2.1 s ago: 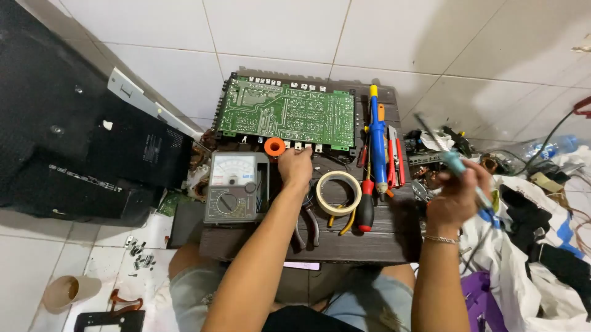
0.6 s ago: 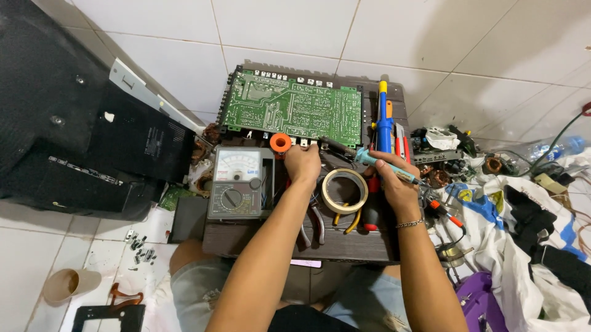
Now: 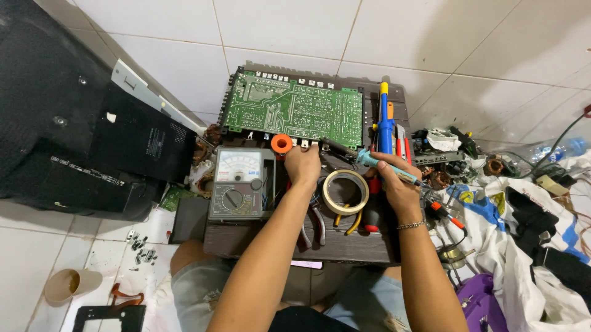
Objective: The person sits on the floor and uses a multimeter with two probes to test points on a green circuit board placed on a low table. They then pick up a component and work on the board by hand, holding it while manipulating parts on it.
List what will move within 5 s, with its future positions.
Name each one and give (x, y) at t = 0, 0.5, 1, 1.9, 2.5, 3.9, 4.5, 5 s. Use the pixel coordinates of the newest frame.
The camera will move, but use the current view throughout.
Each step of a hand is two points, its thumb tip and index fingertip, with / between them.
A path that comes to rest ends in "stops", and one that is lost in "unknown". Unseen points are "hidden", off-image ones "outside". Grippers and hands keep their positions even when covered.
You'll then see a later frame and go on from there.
teal-handled soldering iron: (368, 159) (368, 158) (368, 158) (367, 159) (368, 159) (403, 149) (459, 159) (486, 183)
small black transistor: (314, 145) (314, 144) (314, 144) (315, 145) (314, 145) (318, 151) (338, 158) (362, 179)
left hand: (316, 150)/(316, 156) (316, 148)/(316, 155) (317, 148)/(316, 154) (317, 145)/(316, 154) (316, 147)/(312, 155) (317, 152)/(319, 158) (337, 163)/(334, 162) (360, 187)/(351, 182)
right hand: (378, 161)/(371, 151) (376, 162)/(370, 152) (378, 161)/(371, 152) (376, 161)/(369, 152) (376, 161)/(370, 153) (413, 155)/(411, 143) (477, 165)/(468, 161) (508, 191)/(499, 188)

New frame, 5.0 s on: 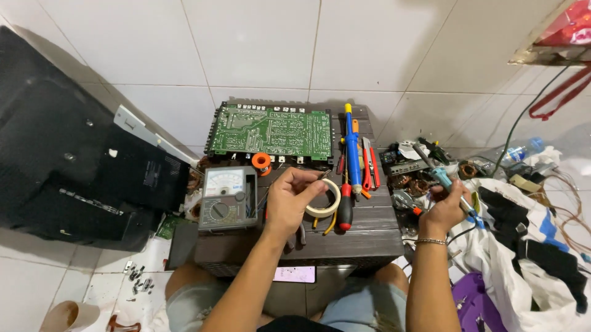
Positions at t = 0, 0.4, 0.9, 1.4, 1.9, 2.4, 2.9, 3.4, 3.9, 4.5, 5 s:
teal-handled soldering iron: (441, 176) (449, 214) (393, 220) hidden hidden hidden hidden hidden hidden hidden hidden
small black transistor: (322, 175) (331, 183) (242, 199) (234, 203) (220, 182) (221, 184) (220, 176) stops
red multimeter probe: hidden (267, 199) (267, 199) (267, 199) (267, 199) (267, 199) (269, 193) (322, 157) (315, 169) (304, 187) (303, 175)
black multimeter probe: hidden hidden (279, 199) (279, 199) (279, 199) hidden hidden hidden hidden (283, 147) (201, 169)
left hand: (322, 183)/(314, 179) (323, 192)/(322, 187) (228, 206)/(226, 203) (225, 214)/(227, 212) (214, 186)/(227, 183) (230, 186)/(231, 180) (227, 190)/(223, 175) (228, 190)/(224, 174) (230, 188)/(222, 170) (272, 174)/(262, 141) (218, 164)/(218, 160)
right hand: (459, 181)/(453, 179) (459, 214)/(459, 219) (409, 225)/(398, 227) (387, 225)/(379, 226) (437, 226)/(429, 222) (273, 207)/(270, 201) (272, 209)/(271, 207) (315, 161)/(319, 166) (299, 176)/(306, 177) (299, 168)/(289, 166) (326, 186)/(304, 155)

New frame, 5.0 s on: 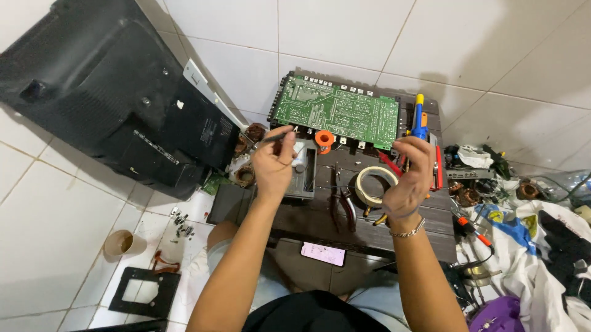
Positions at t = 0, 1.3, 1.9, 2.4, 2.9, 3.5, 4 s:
red multimeter probe: (391, 164) (340, 142) (287, 167) (286, 167) (286, 164) (338, 144) (324, 153)
black multimeter probe: (275, 137) (274, 164) (261, 161) (262, 161) (263, 160) (274, 161) (278, 165)
left hand: (293, 136)/(293, 132) (283, 160)/(282, 155) (270, 155)/(271, 151) (271, 156)/(271, 153) (272, 156)/(270, 153) (280, 159)/(279, 151) (288, 160)/(285, 154)
right hand: (419, 181)/(394, 143) (337, 138)/(329, 133) (284, 176)/(282, 171) (286, 174)/(285, 170) (283, 173)/(282, 171) (327, 137)/(321, 137) (311, 149)/(307, 147)

